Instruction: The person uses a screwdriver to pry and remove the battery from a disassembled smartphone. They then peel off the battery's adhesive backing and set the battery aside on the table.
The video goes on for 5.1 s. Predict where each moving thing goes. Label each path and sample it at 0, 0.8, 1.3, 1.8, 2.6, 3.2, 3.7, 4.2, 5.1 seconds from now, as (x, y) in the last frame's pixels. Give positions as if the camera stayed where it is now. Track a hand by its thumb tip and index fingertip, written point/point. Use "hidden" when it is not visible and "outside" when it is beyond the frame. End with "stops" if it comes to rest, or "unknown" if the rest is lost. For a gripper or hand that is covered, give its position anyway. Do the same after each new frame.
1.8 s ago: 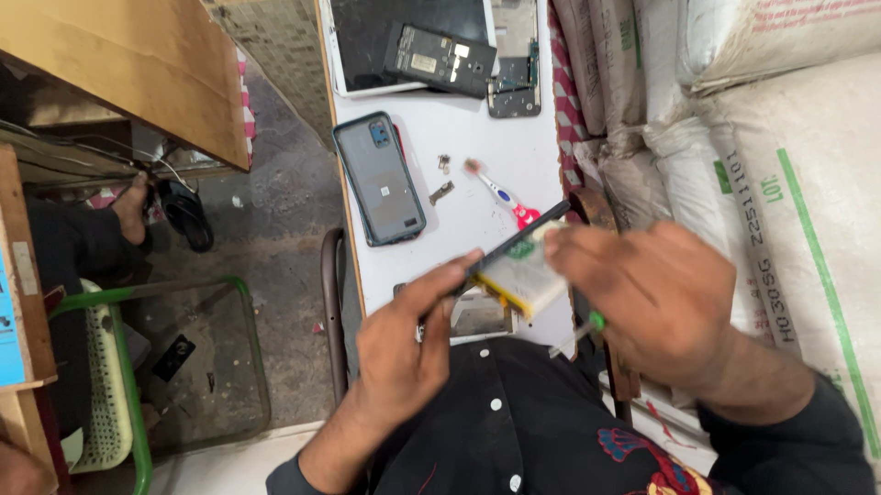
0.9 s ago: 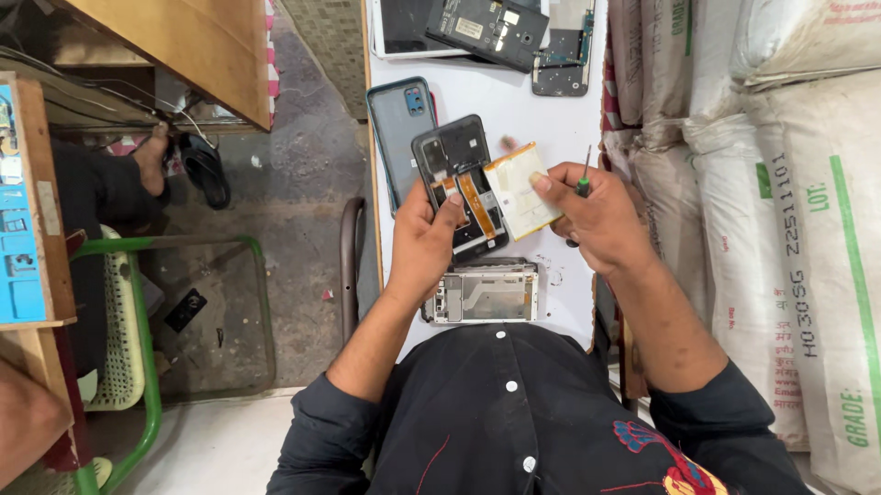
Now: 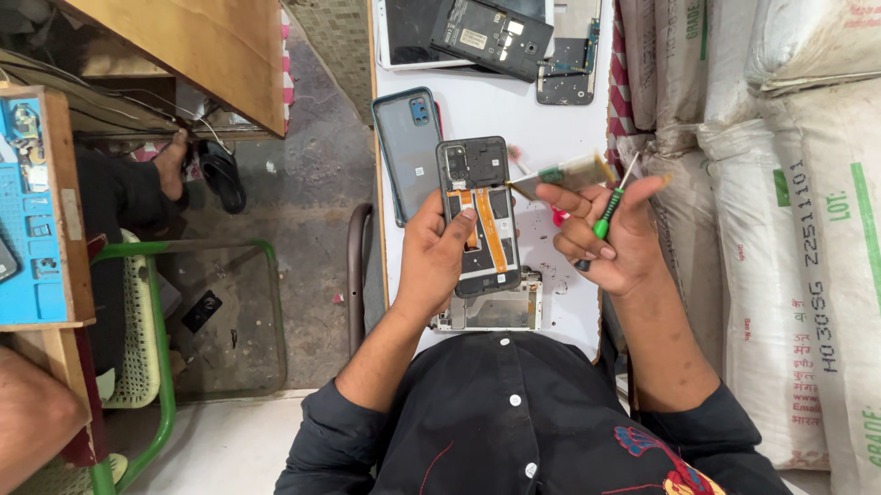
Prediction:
black disassembled smartphone with orange flex cables: (479, 216) (495, 234) (492, 238) (489, 233) (472, 209) (472, 191) (481, 185) stops
white phone battery with yellow edges: (562, 179) (581, 204) (590, 204) (587, 228) (595, 211) (607, 206) (634, 203) (619, 175) (534, 257)
green-handled screwdriver: (607, 216) (626, 232) (638, 241) (645, 253) (638, 246) (645, 246) (666, 248) (660, 217) (600, 323)
left hand: (472, 209)/(481, 195) (481, 235)/(493, 212) (477, 238)/(489, 212) (478, 234)/(488, 211) (467, 214)/(471, 196) (472, 205)/(468, 171) (482, 205)/(442, 153) (459, 213)/(437, 171) (509, 265)/(515, 245)
right hand: (645, 179)/(575, 199) (612, 207)/(581, 209) (621, 214)/(593, 219) (611, 239)/(588, 228) (632, 216)/(597, 216) (636, 214)/(607, 221) (649, 216)/(629, 226) (612, 195)/(621, 187) (565, 264)/(557, 261)

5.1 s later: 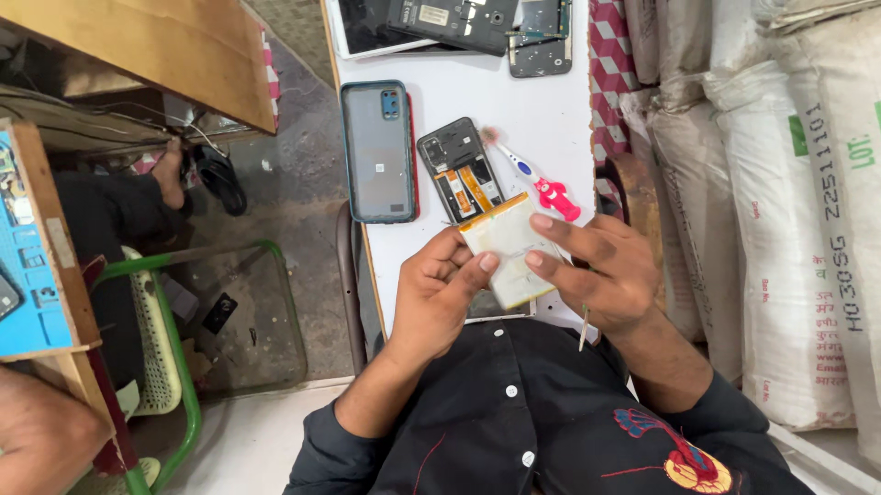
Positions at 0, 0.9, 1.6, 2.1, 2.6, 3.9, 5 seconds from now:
white phone battery with yellow edges: (515, 250) (501, 251) (513, 234) (524, 240) (533, 239) (519, 230) (486, 269)
green-handled screwdriver: (586, 316) (581, 273) (592, 269) (585, 293) (590, 291) (602, 256) (605, 276)
left hand: (490, 260)/(497, 237) (491, 258)/(486, 234) (473, 244)/(448, 216) (499, 236)/(483, 229) (503, 236)/(483, 225) (486, 235)/(490, 216) (472, 261)/(459, 246)
right hand: (548, 255)/(536, 255) (523, 270)/(539, 235) (537, 250)/(554, 227) (534, 265)/(565, 249) (542, 263)/(570, 245) (549, 234)/(555, 219) (556, 265)/(527, 251)

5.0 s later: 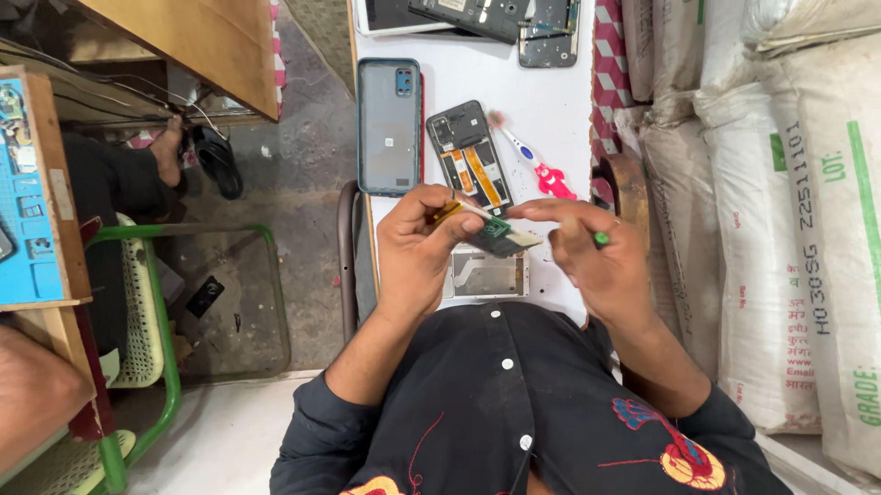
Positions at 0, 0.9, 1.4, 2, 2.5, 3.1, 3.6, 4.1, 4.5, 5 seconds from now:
white phone battery with yellow edges: (489, 230) (465, 246) (467, 243) (497, 248) (494, 251) (512, 242) (521, 256) (538, 257) (544, 255) (546, 250)
green-handled screwdriver: (600, 239) (559, 287) (560, 280) (589, 259) (590, 271) (602, 305) (600, 297) (615, 313) (616, 320) (611, 321)
left hand: (476, 221)/(465, 207) (458, 220)/(439, 232) (456, 221)/(436, 230) (484, 251)/(449, 245) (480, 248)/(451, 235) (491, 264)/(479, 241) (497, 279)/(490, 272) (507, 293)/(490, 243) (511, 294)/(487, 244) (500, 267)/(488, 244)
right hand: (555, 226)/(528, 216) (504, 251)/(499, 228) (501, 259)/(502, 229) (529, 250)/(530, 241) (521, 288)/(528, 248) (533, 253)/(551, 238) (545, 253)/(548, 238) (575, 255)/(576, 252) (576, 257)/(582, 257) (583, 252)/(580, 259)

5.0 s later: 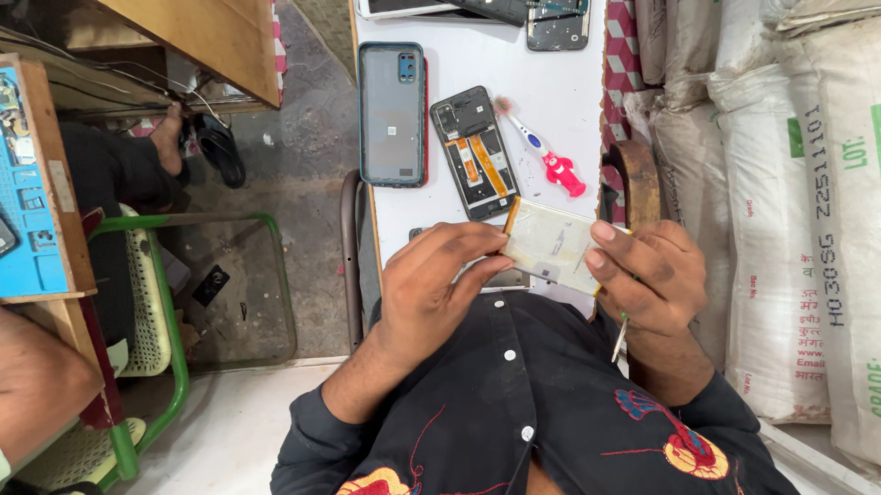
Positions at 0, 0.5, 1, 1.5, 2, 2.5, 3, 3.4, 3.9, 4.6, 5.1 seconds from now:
white phone battery with yellow edges: (557, 246) (555, 250) (538, 269) (556, 258) (561, 256) (556, 264) (548, 264) (546, 234) (501, 196) (486, 207) (398, 168)
green-handled screwdriver: (624, 319) (631, 315) (611, 339) (636, 322) (640, 328) (637, 336) (631, 313) (608, 314) (547, 270) (608, 218) (653, 202)
left hand: (510, 263)/(498, 240) (492, 269)/(504, 248) (491, 275)/(506, 255) (497, 291)/(493, 260) (497, 283)/(504, 266) (500, 279)/(502, 265) (477, 281)/(485, 250) (498, 257)/(505, 213) (467, 189)/(478, 178) (467, 185)/(475, 184) (363, 156)/(377, 146)
right hand: (596, 247)/(593, 255) (590, 240)/(590, 249) (572, 260)/(570, 263) (598, 251)/(596, 258) (585, 256)/(591, 260) (584, 265)/(587, 266) (577, 258)/(583, 263) (571, 250)/(576, 253) (518, 237)/(504, 220) (607, 202)/(566, 188) (700, 175)/(634, 182)

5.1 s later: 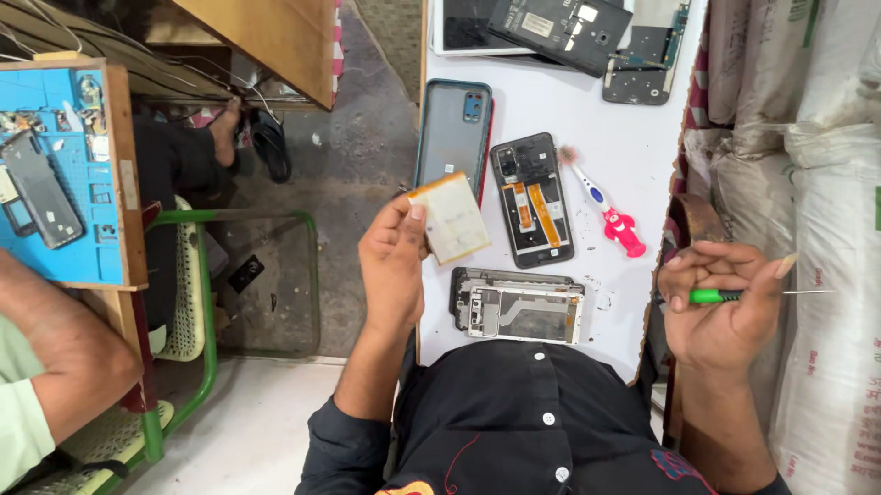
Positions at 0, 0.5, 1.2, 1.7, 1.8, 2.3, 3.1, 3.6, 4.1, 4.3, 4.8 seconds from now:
black disassembled smartphone with orange flex cables: (533, 199) (533, 199) (533, 199) (533, 199) (533, 199) (529, 205) (526, 208) (529, 213) (525, 209) (514, 204) (462, 201)
white phone battery with yellow edges: (449, 217) (436, 187) (439, 185) (440, 186) stops
green-handled screwdriver: (727, 294) (709, 291) (661, 286) (620, 279) (612, 275) (586, 265) (577, 274) (589, 276) (589, 283) (628, 266) (642, 244)
left hand: (417, 208)/(431, 197) (428, 195)/(394, 148) (447, 226)/(423, 174) (448, 231)/(421, 178) (444, 228)/(417, 181) (474, 271)/(465, 273) (482, 257)/(473, 262) (485, 257)/(478, 256) (502, 246)/(485, 199) (497, 246)/(491, 204) (449, 240)/(440, 205)
right hand: (789, 276)/(707, 269) (766, 255)/(697, 248) (654, 294)/(643, 265) (581, 304)/(595, 267) (579, 287)/(590, 268) (556, 289)/(558, 267) (565, 288)/(560, 279) (562, 293)/(568, 286) (556, 297)/(564, 292) (585, 272)/(588, 260) (591, 247)/(594, 229)

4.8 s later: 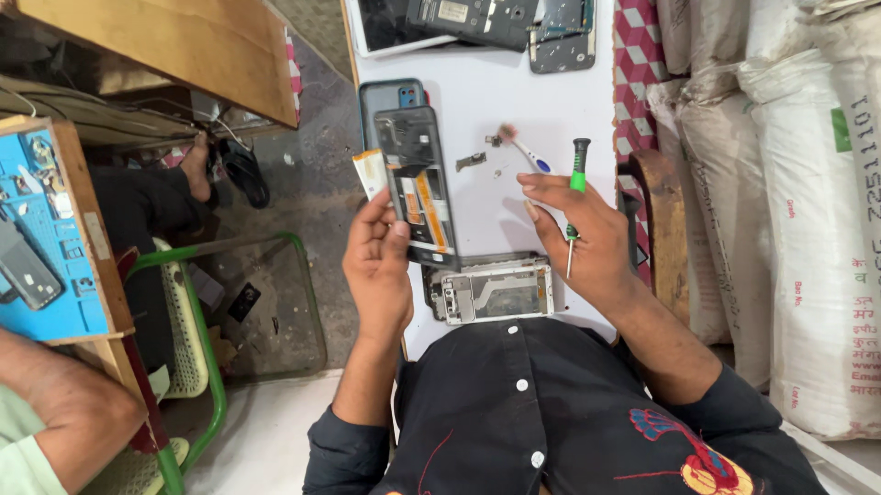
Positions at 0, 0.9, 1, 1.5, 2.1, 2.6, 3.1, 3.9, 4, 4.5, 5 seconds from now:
black disassembled smartphone with orange flex cables: (418, 188) (452, 220) (454, 220) (454, 210) (464, 217) (472, 226) (538, 231) (521, 255) (516, 257) stops
green-handled screwdriver: (577, 195) (552, 253) (558, 251) (580, 262) (545, 265) (569, 267) (590, 282) (584, 268) (581, 272) stops
left hand: (403, 226)/(390, 194) (399, 258)/(492, 211) (400, 250)/(491, 211) (410, 241)/(496, 211) (446, 269)/(501, 210) (476, 295)/(497, 211) (535, 302)/(485, 222) (501, 276)/(486, 260) (495, 274)/(483, 268) (481, 271)/(473, 262) (498, 283)/(459, 229)
right hand: (532, 206)/(529, 189) (510, 273)/(506, 251) (516, 269)/(512, 248) (525, 269)/(530, 255) (504, 277)/(511, 279) (521, 276)/(524, 272) (551, 282)/(543, 243) (550, 264)/(535, 249) (548, 267)/(531, 254) (540, 270)/(523, 258) (547, 274)/(530, 259)

